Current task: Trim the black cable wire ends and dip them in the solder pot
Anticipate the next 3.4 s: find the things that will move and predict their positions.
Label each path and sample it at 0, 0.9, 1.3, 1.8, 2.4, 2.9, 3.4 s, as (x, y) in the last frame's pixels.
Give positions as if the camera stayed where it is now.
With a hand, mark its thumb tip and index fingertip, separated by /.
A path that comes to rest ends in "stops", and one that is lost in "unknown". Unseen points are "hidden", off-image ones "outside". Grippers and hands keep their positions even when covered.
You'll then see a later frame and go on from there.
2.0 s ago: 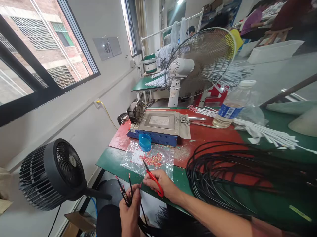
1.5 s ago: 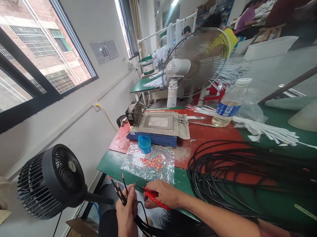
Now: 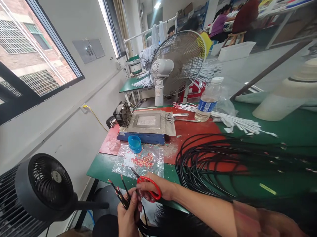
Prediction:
red-handled scissors: (143, 180) (143, 183) (143, 183) (143, 184) (142, 181) (143, 185) (135, 206)
bundle of black cables: (125, 203) (128, 203) (128, 204) (128, 205) (125, 204) (122, 204) (120, 209)
left hand: (136, 192)/(138, 191) (137, 193)/(140, 201) (139, 196)/(142, 200) (139, 196)/(142, 206) (134, 191)/(138, 201) (131, 192)/(133, 192) (127, 195)/(129, 197)
right hand: (137, 186)/(143, 197) (137, 186)/(145, 201) (137, 188)/(146, 201) (136, 188)/(145, 202) (137, 184)/(143, 198) (135, 192)/(140, 196) (135, 211)/(134, 209)

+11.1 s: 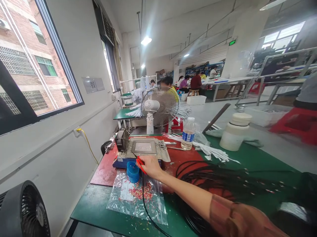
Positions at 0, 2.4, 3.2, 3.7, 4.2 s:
red-handled scissors: (140, 162) (141, 223) (142, 227) (143, 225) (143, 224)
bundle of black cables: hidden outside outside outside (117, 235)
single black cable: (143, 188) outside hidden hidden hidden
right hand: (138, 162)/(141, 166) outside outside/(142, 232) (137, 231)/(151, 232) (137, 231)/(149, 230)

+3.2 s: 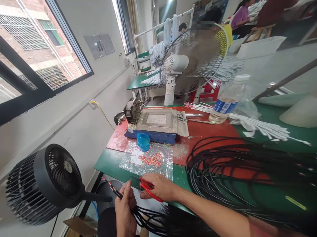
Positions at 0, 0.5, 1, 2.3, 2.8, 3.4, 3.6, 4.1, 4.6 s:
red-handled scissors: (146, 186) (146, 185) (147, 184) (150, 178) (149, 179) (149, 180) (149, 180) stops
bundle of black cables: (123, 199) (125, 190) (124, 188) (134, 194) stops
left hand: (129, 183)/(128, 194) (132, 177)/(132, 177) (133, 176)/(132, 176) (142, 187)/(146, 189) (139, 185)/(145, 195) (141, 186)/(144, 197) (141, 186)/(145, 196) (139, 184)/(145, 193) (141, 184)/(145, 186)
right hand: (140, 196)/(146, 189) (140, 189)/(153, 190) (141, 188)/(152, 189) (143, 179)/(149, 193) (143, 184)/(145, 195) (143, 181)/(147, 197) (143, 180)/(148, 196) (142, 180)/(146, 193) (143, 180)/(151, 193)

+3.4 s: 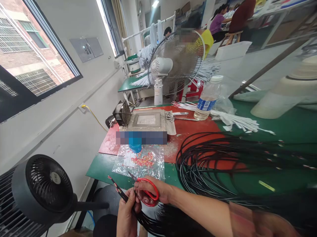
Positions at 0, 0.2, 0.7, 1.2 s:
left hand: (133, 190)/(137, 200) (133, 189)/(138, 199) (131, 187)/(138, 196) (133, 187)/(138, 189)

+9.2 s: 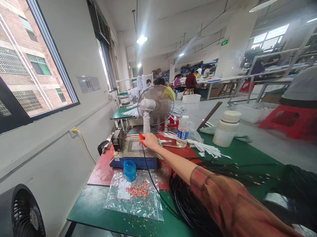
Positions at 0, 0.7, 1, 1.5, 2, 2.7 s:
red-handled scissors: (142, 138) (141, 139) (141, 139) (142, 145) (138, 169) outside
single black cable: (147, 165) (146, 167) (146, 167) (145, 175) (134, 196) outside
right hand: (140, 139)/(142, 141) (140, 140)/(142, 142) (140, 140)/(142, 142) (138, 147)/(139, 147) (134, 167)/(137, 172) outside

